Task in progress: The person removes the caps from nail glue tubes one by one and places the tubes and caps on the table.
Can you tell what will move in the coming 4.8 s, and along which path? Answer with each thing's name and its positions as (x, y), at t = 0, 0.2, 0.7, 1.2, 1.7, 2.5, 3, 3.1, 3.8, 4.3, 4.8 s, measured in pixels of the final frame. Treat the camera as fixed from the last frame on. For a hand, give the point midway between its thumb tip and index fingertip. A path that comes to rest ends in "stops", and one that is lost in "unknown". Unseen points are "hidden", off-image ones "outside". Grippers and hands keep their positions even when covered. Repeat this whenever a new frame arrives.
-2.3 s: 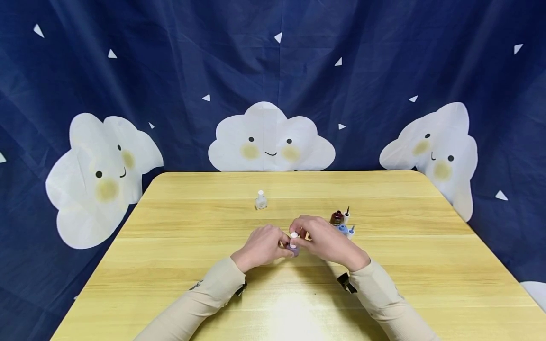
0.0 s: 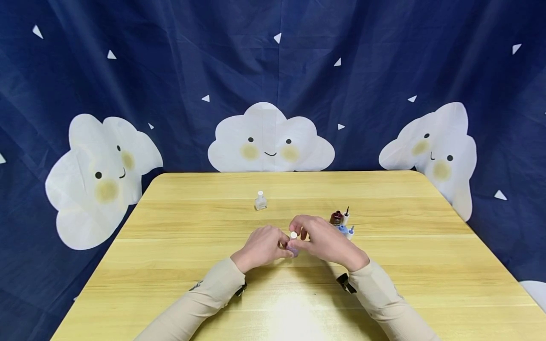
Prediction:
white cap with purple brush: (293, 238) (294, 238) (294, 238) (295, 237) (294, 237) (296, 236) (299, 235) (301, 234) (306, 240) stops
right hand: (289, 241) (289, 240) (287, 238) (289, 239) (289, 240) (293, 236) (299, 234) (301, 234) (309, 238) (310, 244) (311, 242)

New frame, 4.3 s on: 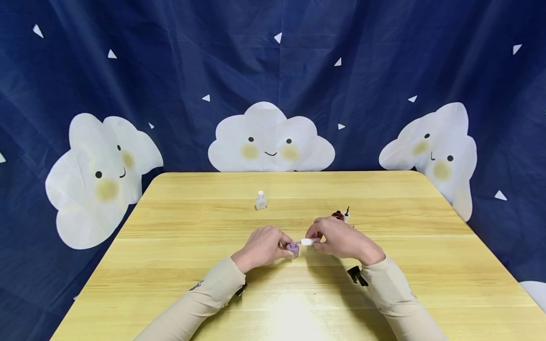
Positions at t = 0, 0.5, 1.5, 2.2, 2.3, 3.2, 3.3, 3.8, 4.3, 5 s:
purple nail polish bottle: (293, 249) (293, 249) (293, 249) (301, 233) (306, 231) (344, 242) (345, 242) (347, 244) stops
white cap with purple brush: (308, 242) (310, 240) (313, 234) (333, 223) (338, 224) (360, 239) (360, 239) (359, 243) stops
left hand: (294, 255) (293, 254) (293, 254) (301, 239) (305, 237) (342, 251) (342, 253) (345, 253) stops
right hand: (310, 244) (311, 242) (315, 237) (332, 230) (336, 231) (357, 246) (358, 245) (357, 249) (357, 250) (362, 250)

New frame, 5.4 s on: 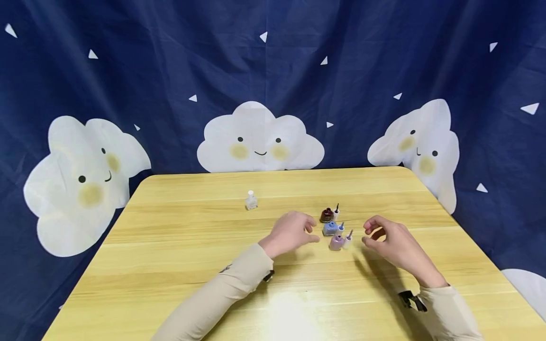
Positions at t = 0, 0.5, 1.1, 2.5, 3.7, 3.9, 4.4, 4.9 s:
clear nail polish bottle with white cap: (252, 201) (252, 201) (252, 201) (259, 215) (273, 237) stops
left hand: (316, 233) (265, 208) (244, 197) (257, 215) (270, 241) stops
right hand: (363, 236) (340, 227) (293, 216) (272, 219) (268, 234) stops

